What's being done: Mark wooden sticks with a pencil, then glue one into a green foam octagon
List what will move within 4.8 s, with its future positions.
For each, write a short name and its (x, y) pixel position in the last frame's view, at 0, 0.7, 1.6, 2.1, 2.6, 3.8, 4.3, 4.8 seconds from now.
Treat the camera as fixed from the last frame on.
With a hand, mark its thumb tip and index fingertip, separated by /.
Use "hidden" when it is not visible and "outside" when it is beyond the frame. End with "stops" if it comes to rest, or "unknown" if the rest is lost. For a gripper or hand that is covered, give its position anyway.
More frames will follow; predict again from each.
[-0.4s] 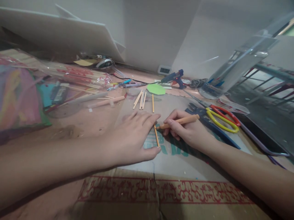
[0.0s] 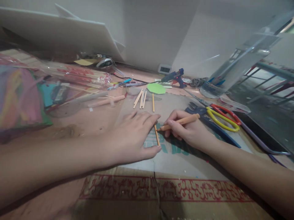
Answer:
orange marker pen: (179, 122) (179, 123) (180, 127) (180, 131) (181, 133) (179, 125) stops
right hand: (164, 121)/(167, 126) (163, 121)/(168, 128) (163, 126)/(168, 132) (162, 130)/(170, 136) (164, 134)/(171, 140) (163, 124)/(167, 130) (163, 124)/(167, 129) (163, 126)/(168, 132)

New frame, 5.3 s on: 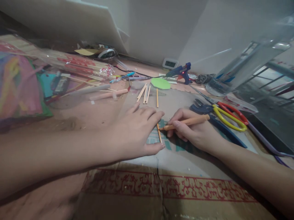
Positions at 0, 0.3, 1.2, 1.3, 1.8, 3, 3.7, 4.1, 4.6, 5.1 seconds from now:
orange marker pen: (186, 123) (186, 124) (187, 130) (187, 130) (187, 127) (187, 129) (185, 130) stops
left hand: (162, 144)/(161, 117) (163, 143)/(161, 117) (159, 143)/(161, 118) (160, 143)/(161, 118) (161, 143)/(160, 118) (160, 124)/(154, 124) (158, 124)/(153, 122) stops
right hand: (168, 122)/(172, 127) (168, 123)/(172, 129) (168, 132)/(175, 136) (168, 130)/(175, 135) (169, 128)/(175, 134) (167, 130)/(173, 136) (166, 130)/(170, 136) stops

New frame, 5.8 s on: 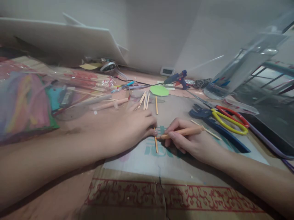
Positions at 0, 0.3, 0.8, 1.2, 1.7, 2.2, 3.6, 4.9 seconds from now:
orange marker pen: (181, 133) (180, 131) (183, 136) (184, 140) (185, 138) (185, 139) (185, 138) (186, 136)
right hand: (166, 133)/(168, 139) (164, 130)/(166, 136) (164, 136)/(169, 141) (165, 141)/(171, 147) (164, 141)/(171, 146) (164, 142)/(172, 147) (166, 138)/(172, 144) (167, 137)/(173, 144)

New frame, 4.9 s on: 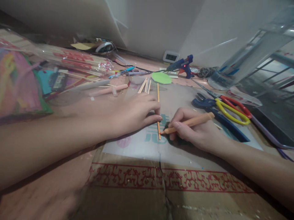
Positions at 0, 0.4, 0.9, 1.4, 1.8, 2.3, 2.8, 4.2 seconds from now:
orange marker pen: (189, 123) (188, 127) (186, 128) (188, 126) (188, 126) (187, 128) (188, 125) (213, 102)
short orange wooden stick: (159, 130) (159, 130) (160, 130) (160, 130) (160, 131) (159, 130) (158, 130) (166, 117)
left hand: (161, 119)/(156, 117) (162, 119)/(157, 118) (162, 120)/(157, 118) (163, 119)/(158, 119) (162, 119)/(159, 118) (161, 119)/(158, 118) (160, 118)/(156, 118) (164, 141)/(168, 97)
right hand: (169, 125)/(175, 132) (168, 128)/(174, 134) (168, 127)/(174, 135) (169, 125)/(177, 132) (169, 125)/(175, 131) (167, 129)/(173, 135) (168, 127)/(174, 133) (203, 91)/(190, 97)

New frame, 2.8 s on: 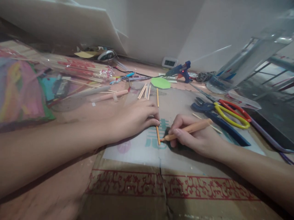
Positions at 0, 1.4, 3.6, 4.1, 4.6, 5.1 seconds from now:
orange marker pen: (187, 130) (210, 108) hidden (172, 121) (189, 117) (207, 108)
short orange wooden stick: (158, 135) (166, 122) (140, 89) (139, 91) stops
long pale wooden stick: (207, 123) hidden hidden (163, 122) (167, 138) (176, 117)
left hand: (160, 123)/(156, 123) (165, 146)/(167, 103) (140, 95)/(143, 88) (145, 95)/(146, 90) (160, 130)/(163, 123) (161, 125)/(159, 128)
right hand: (167, 133)/(173, 138) (201, 97)/(188, 102) unknown

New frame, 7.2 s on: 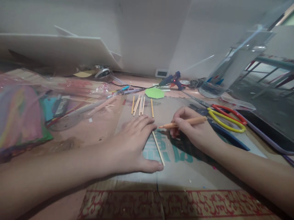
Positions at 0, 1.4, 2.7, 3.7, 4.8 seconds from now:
orange marker pen: (183, 123) (185, 119) (179, 123) (180, 123) (182, 131)
left hand: (161, 169)/(157, 128) (163, 167)/(156, 122) (165, 168)/(157, 127) stops
right hand: (169, 118)/(176, 124) (174, 114)/(175, 118) (168, 119)/(171, 127) (167, 120)/(172, 127) (167, 129)/(175, 135)

